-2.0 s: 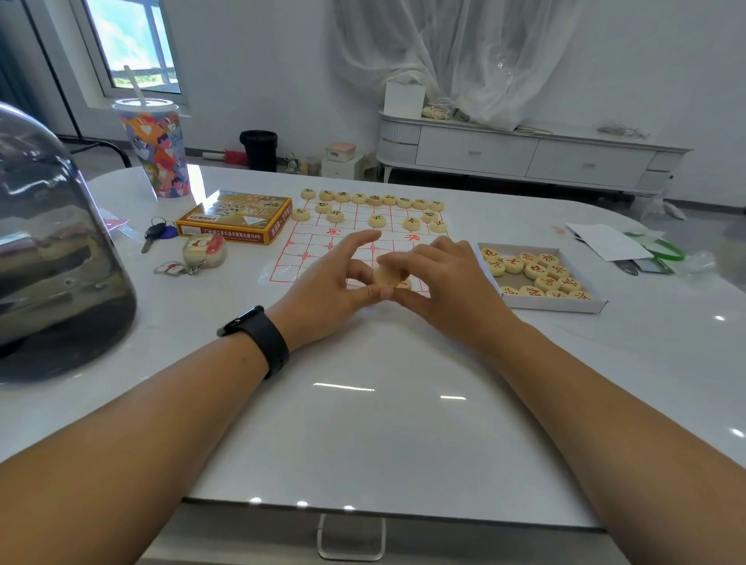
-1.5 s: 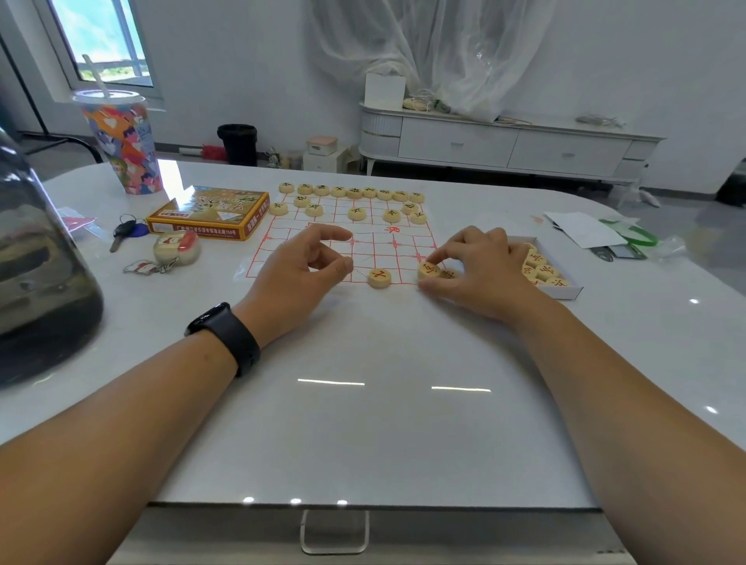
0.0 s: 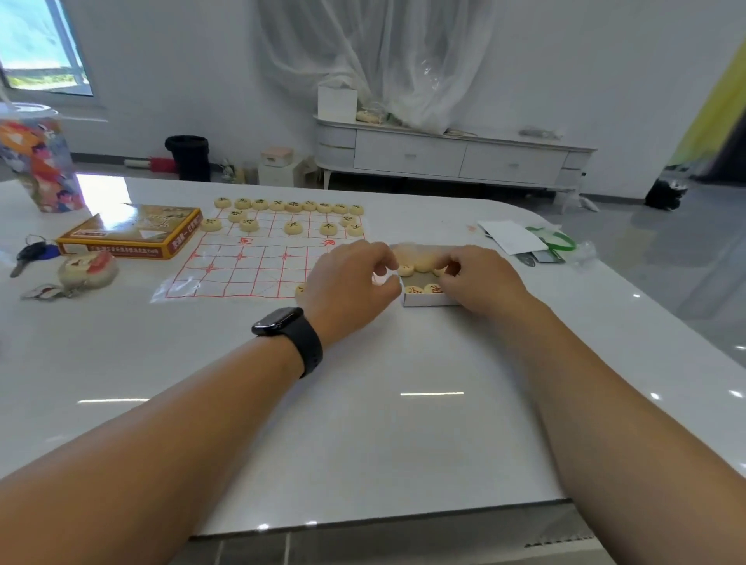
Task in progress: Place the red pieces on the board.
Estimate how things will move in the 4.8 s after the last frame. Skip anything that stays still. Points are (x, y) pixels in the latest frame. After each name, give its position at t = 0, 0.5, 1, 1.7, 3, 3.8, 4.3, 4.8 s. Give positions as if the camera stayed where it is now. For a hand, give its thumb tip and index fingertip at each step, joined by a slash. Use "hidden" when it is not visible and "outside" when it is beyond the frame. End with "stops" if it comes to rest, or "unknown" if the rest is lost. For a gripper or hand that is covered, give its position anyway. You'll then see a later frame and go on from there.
round wooden red chess piece: hidden hidden (415, 260) (317, 260) (240, 279) (243, 278) (281, 245) (283, 247)
round wooden red chess piece: hidden hidden (433, 276) (386, 275) (332, 283) (328, 294) stops
left hand: (397, 271)/(396, 263) (430, 281)/(407, 278) (427, 265)/(415, 256) (327, 273)/(324, 247) (247, 282)/(240, 261) (252, 277)/(244, 262) (290, 245)/(279, 234) (300, 223)/(297, 217)
right hand: (444, 274)/(433, 270) (432, 284)/(435, 285) (436, 269)/(438, 264) (374, 290)/(378, 261) (319, 282)/(314, 255) (320, 276)/(312, 249) (338, 262)/(332, 240) (347, 256)/(338, 245)

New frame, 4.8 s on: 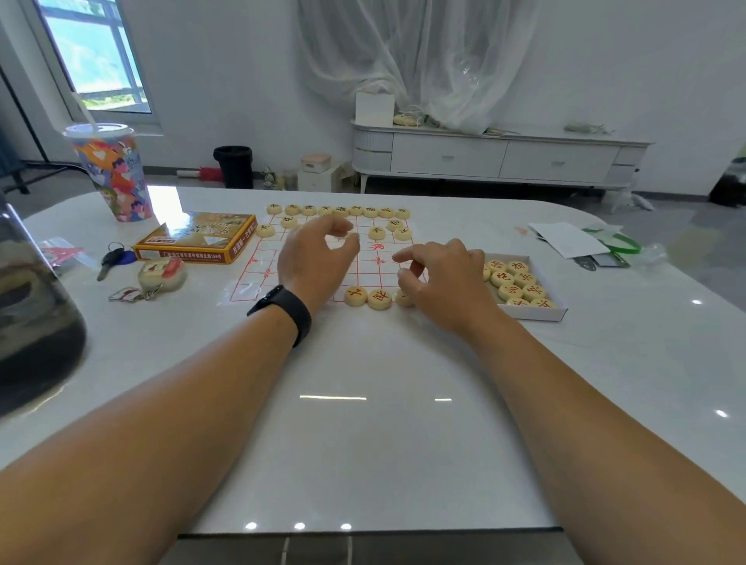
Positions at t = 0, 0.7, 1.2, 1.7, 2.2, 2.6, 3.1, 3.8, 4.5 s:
round wooden red chess piece: hidden hidden (483, 270) (443, 236) (318, 259) (279, 269) (312, 288) (311, 295) (311, 295)
round wooden red chess piece: hidden hidden hidden (491, 257) (381, 260) (338, 249) (362, 256) (383, 250) (396, 269)
left hand: (355, 229)/(351, 223) (490, 267)/(478, 254) (492, 272)/(477, 264) (451, 234)/(440, 224) (333, 258)/(321, 252) (284, 269)/(274, 244) (318, 282)/(309, 275) (317, 290)/(309, 266) (332, 256)/(339, 236)
right hand: (402, 262)/(393, 250) (514, 261)/(513, 266) (490, 268)/(511, 270) (479, 255)/(488, 250) (374, 258)/(391, 249) (336, 256)/(350, 244) (365, 252)/(374, 240) (387, 245)/(400, 229) (397, 264)/(408, 261)

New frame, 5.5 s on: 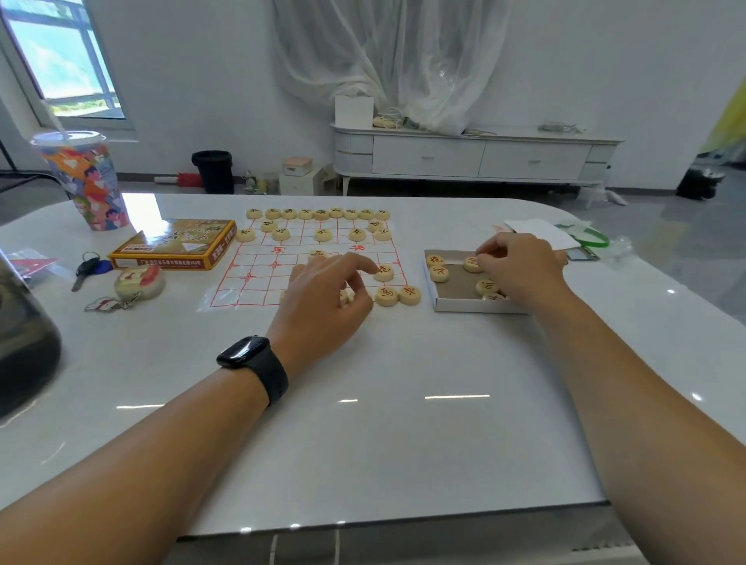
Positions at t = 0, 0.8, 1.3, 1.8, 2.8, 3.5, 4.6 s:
round wooden red chess piece: (439, 274) (436, 273) (438, 275) (472, 259) hidden (475, 255) (312, 249)
round wooden red chess piece: (435, 261) (435, 261) (435, 261) (435, 261) (441, 262) (436, 244) (234, 267)
left hand: (362, 285)/(377, 272) (375, 287)/(387, 271) (392, 289)/(400, 277) (382, 284)/(388, 276) (446, 262)/(423, 260) (448, 245)/(431, 234) (246, 274)/(230, 256)
right hand: (484, 251)/(476, 253) (435, 269)/(444, 272) (438, 279)/(450, 283) (475, 259)/(475, 257) (479, 266)/(479, 257) (475, 251)/(480, 246) (308, 259)/(323, 243)

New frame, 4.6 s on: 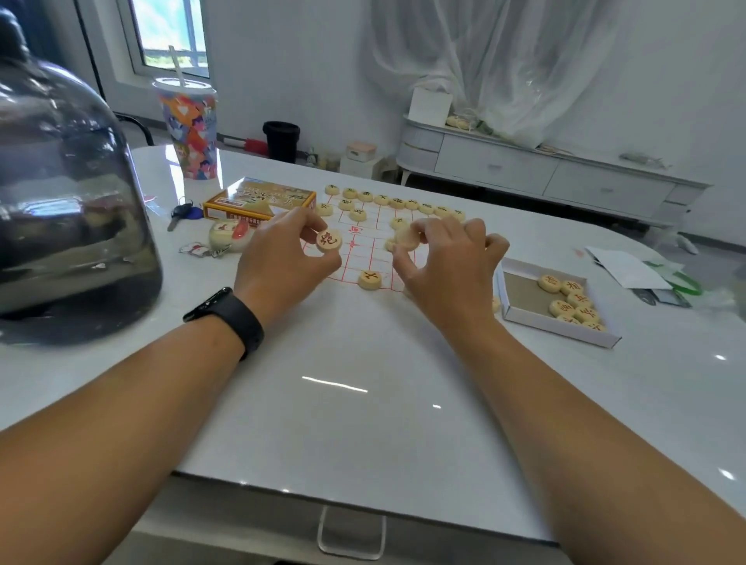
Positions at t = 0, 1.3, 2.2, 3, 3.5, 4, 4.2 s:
round wooden red chess piece: (407, 238) (354, 243) (348, 245) stops
round wooden red chess piece: (329, 240) (311, 247) (328, 242) (329, 246) stops
left hand: (337, 249)/(325, 229) (323, 246)/(305, 234) (344, 239)/(320, 231) (339, 232)/(320, 221) (471, 266)/(453, 267) (566, 308)/(558, 287) (576, 314)/(568, 297)
right hand: (401, 247)/(415, 234) (340, 243)/(358, 241) (394, 239)/(410, 239) (390, 252)/(400, 254) (507, 285)/(516, 282) (585, 297)/(582, 278) (567, 283)/(562, 265)

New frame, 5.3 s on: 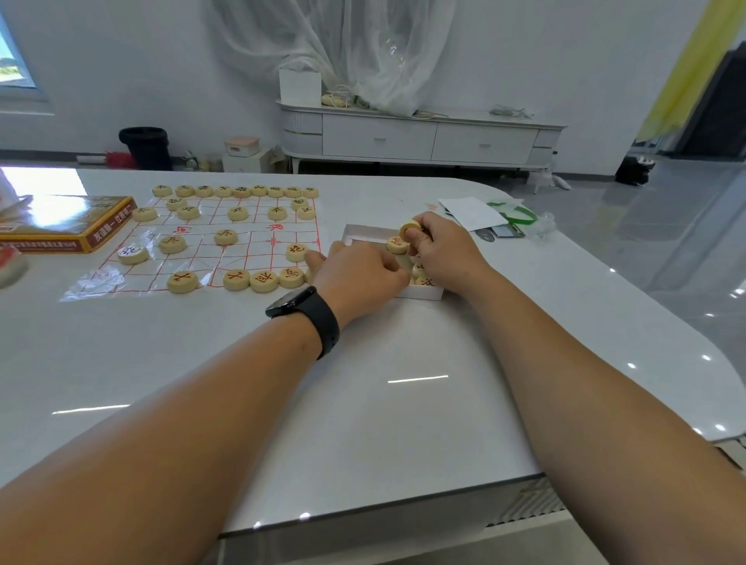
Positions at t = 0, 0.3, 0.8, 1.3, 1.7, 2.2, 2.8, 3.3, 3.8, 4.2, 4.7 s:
round wooden red chess piece: hidden (400, 275) (376, 256) (349, 234) (262, 215) (86, 217) (73, 269) (55, 266) (78, 284) stops
round wooden red chess piece: (410, 230) (403, 236) (395, 231) (385, 224) (318, 213) (267, 206) (139, 218) (137, 267) (134, 268) (122, 277) (111, 287)
left hand: (402, 264)/(395, 279) (404, 261)/(403, 263) (366, 219)/(377, 211) (370, 236)/(351, 217) (281, 220)/(263, 202) (110, 215)/(92, 194) (96, 268)/(78, 238) (71, 267)/(56, 243) (76, 277)/(81, 257) (27, 264)/(56, 248) (19, 254)/(48, 253)
right hand: (409, 227)/(406, 237) (402, 231)/(400, 243) (393, 224)/(385, 221) (365, 239)/(375, 212) (298, 227)/(310, 196) (246, 208)/(257, 190) (107, 229)/(133, 220) (104, 269)/(130, 256) (104, 268)/(130, 256) (89, 277)/(113, 259) (75, 293)/(104, 272)

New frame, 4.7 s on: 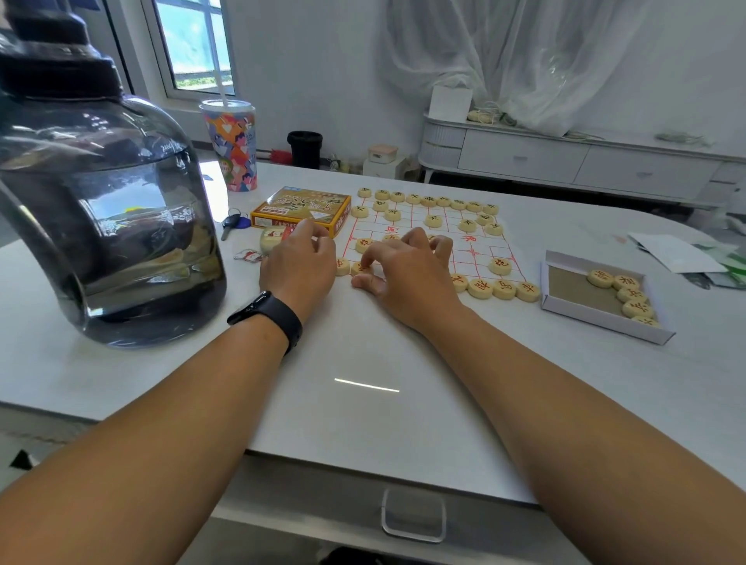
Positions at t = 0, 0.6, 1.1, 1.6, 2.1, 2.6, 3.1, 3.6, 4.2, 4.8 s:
round wooden red chess piece: hidden hidden hidden hidden hidden (628, 291) (596, 283) (570, 272) (452, 239) (469, 251)
round wooden red chess piece: hidden hidden hidden hidden hidden hidden (630, 291) (618, 257) (515, 221) (516, 254)
left hand: (319, 235)/(328, 237) (376, 230)/(386, 234) (573, 263)/(582, 270) (615, 263)/(614, 261) (670, 311)/(626, 300) (634, 290)/(599, 287) (607, 285)/(583, 281) (580, 271)/(556, 265) (462, 236)/(444, 229) (481, 248)/(461, 244)
right hand: (350, 271)/(362, 258) (435, 291)/(443, 281) (588, 306)/(574, 303) (639, 268)/(628, 271) (662, 266)/(637, 265) (643, 272)/(627, 275) (628, 294)/(623, 283) (610, 256)/(617, 245) (507, 219)/(516, 218) (510, 243)/(521, 246)

